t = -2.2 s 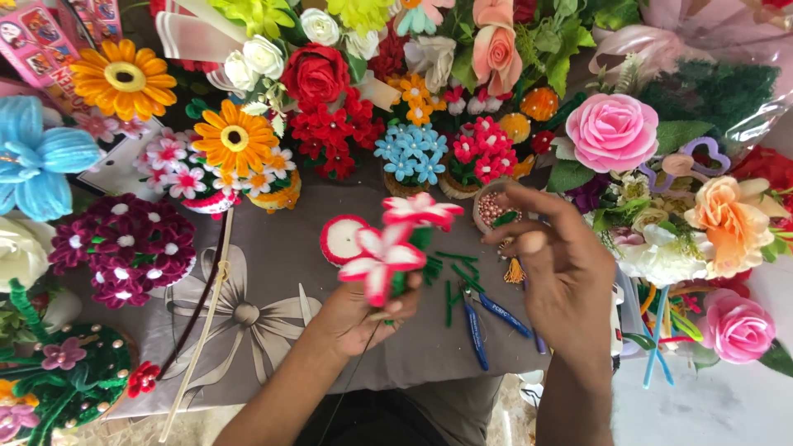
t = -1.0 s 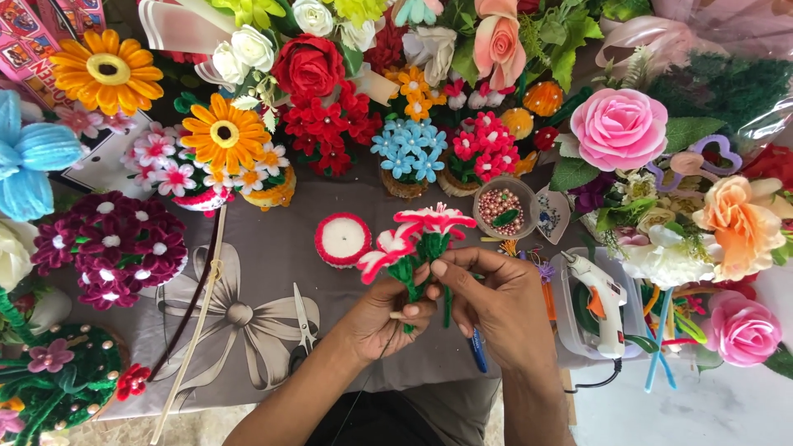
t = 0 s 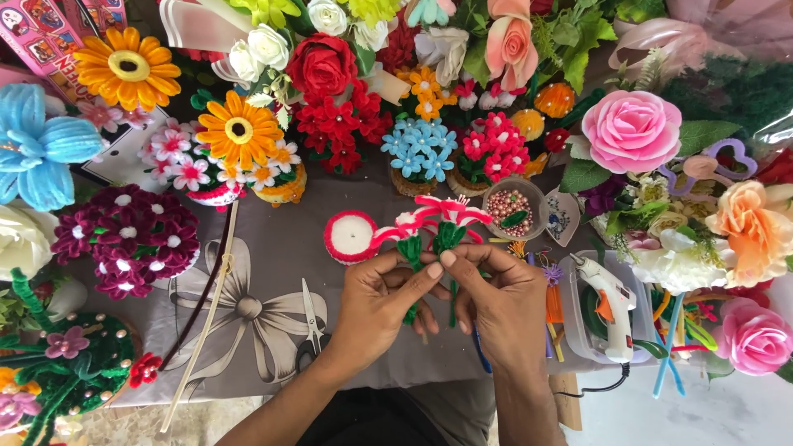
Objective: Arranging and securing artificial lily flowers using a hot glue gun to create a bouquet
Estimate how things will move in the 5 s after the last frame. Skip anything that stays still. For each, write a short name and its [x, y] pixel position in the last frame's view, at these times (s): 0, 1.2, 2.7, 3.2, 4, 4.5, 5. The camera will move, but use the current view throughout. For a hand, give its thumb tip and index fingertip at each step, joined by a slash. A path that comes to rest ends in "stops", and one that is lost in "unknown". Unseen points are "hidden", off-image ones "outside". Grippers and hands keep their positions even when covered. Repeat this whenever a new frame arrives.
bunch of pink-and-white artificial lilies with green stems: [431, 243] [443, 249] [453, 265] stops
white hot glue gun with orange trigger: [611, 301] [611, 301] [571, 290] [548, 254] [542, 255] [533, 276] [527, 261]
left hand: [438, 271]/[442, 275] [438, 275]/[448, 281] [449, 296]/[453, 307] [453, 298]/[455, 310] [458, 300]/[453, 319] [461, 299]/[458, 317] [461, 293]/[465, 303]
right hand: [447, 254]/[447, 265] [611, 319]/[641, 308] [502, 304]/[520, 287] [487, 267]/[507, 260] [487, 268]/[508, 255] [490, 279]/[524, 268] [489, 271]/[502, 257]

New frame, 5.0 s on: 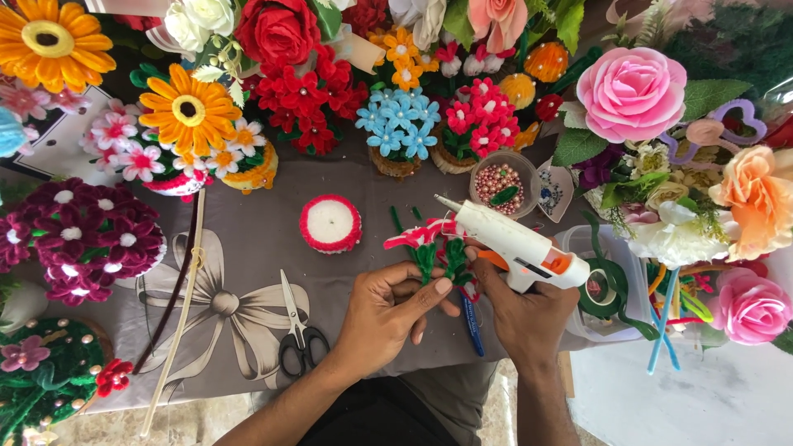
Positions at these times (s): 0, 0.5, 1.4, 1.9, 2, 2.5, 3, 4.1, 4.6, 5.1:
white hot glue gun with orange trigger: [517, 248] [515, 247] [552, 308] [545, 307] [545, 308] [560, 314] [552, 305] [549, 295] stops
right hand: [477, 257]/[491, 242] [474, 257]/[488, 241] [538, 322]/[529, 297] [532, 318]/[521, 316] [533, 319]/[521, 317] [544, 331]/[544, 318] [534, 328]/[561, 309] [533, 315]/[561, 308] [536, 314]/[566, 306] [534, 314]/[564, 302]

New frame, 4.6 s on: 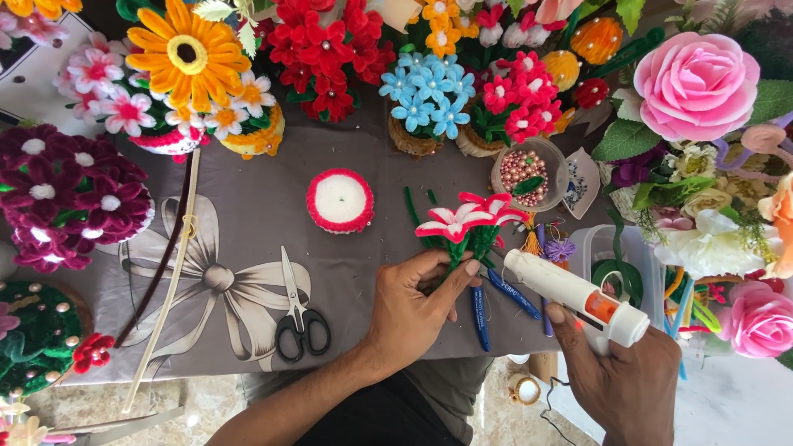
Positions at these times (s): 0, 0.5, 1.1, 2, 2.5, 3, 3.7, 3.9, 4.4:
white hot glue gun with orange trigger: [575, 299] [571, 294] [575, 296] [576, 298] [568, 295] [569, 294] [568, 292] [567, 292] [630, 315]
left hand: [473, 265]/[468, 283] [473, 265]/[470, 284] [473, 264]/[471, 279] [473, 263]/[470, 281] [472, 262]/[470, 276] [472, 262]/[469, 278] [471, 260]/[470, 277] [471, 260]/[472, 272] [468, 262]/[471, 267]
right hand: [555, 317]/[586, 310] [554, 316]/[585, 306] [554, 317]/[581, 312] [558, 316]/[575, 315] [551, 315]/[572, 320] [551, 313]/[570, 318] [551, 314]/[570, 318] [551, 313]/[569, 317] [634, 329]/[596, 343]

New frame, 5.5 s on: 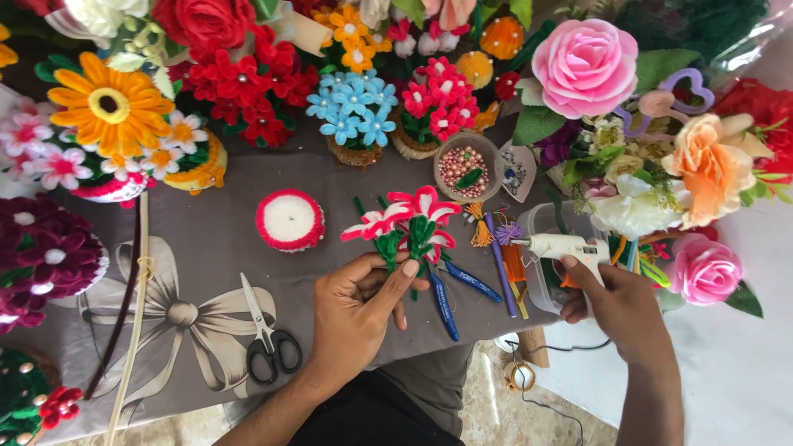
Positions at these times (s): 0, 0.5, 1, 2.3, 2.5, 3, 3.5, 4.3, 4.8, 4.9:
bunch of pink-and-white artificial lilies with green stems: [406, 234] [394, 232] [404, 242] [413, 261] [414, 259] [417, 255] stops
white hot glue gun with orange trigger: [572, 254] [560, 252] [553, 266] stops
left hand: [411, 269]/[417, 271] [396, 266]/[402, 277] [403, 276]/[411, 284] [403, 291]/[409, 301] [404, 289]/[412, 299] [406, 279]/[415, 289] [407, 278]/[413, 290] [410, 280]/[419, 288] [409, 278]/[419, 283] [407, 277]/[418, 281]
right hand: [563, 261]/[569, 296] [569, 266]/[596, 280] [536, 287]/[546, 260] [449, 251]/[433, 222] [452, 251]/[436, 233] [456, 246]/[448, 229] [459, 248]/[455, 223] [458, 252]/[455, 223] [435, 259]/[443, 218] [434, 259]/[444, 218]

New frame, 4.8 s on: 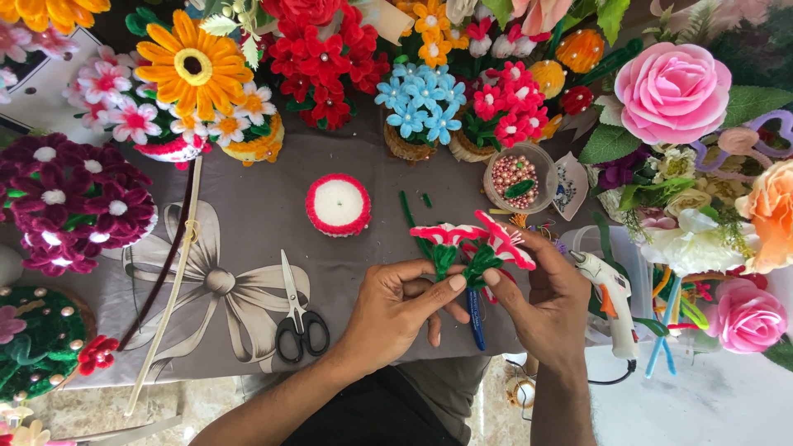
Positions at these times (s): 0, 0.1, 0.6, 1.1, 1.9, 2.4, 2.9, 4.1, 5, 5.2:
bunch of pink-and-white artificial lilies with green stems: [470, 259] [469, 257] [461, 254] [460, 252] [457, 243] [449, 205] [409, 184] [401, 181] stops
left hand: [463, 284]/[468, 289] [461, 282]/[468, 288] [453, 279]/[464, 282] [453, 278]/[465, 274] [450, 268]/[463, 267] [442, 230]/[455, 233] [405, 209]/[412, 204] [391, 203]/[399, 204] stops
right hand: [488, 269]/[501, 228] [487, 268]/[502, 228] [481, 268]/[495, 224] [477, 268]/[493, 223] [471, 256]/[487, 209] [467, 218]/[486, 168] [426, 200]/[444, 149] [415, 199]/[435, 153] stops

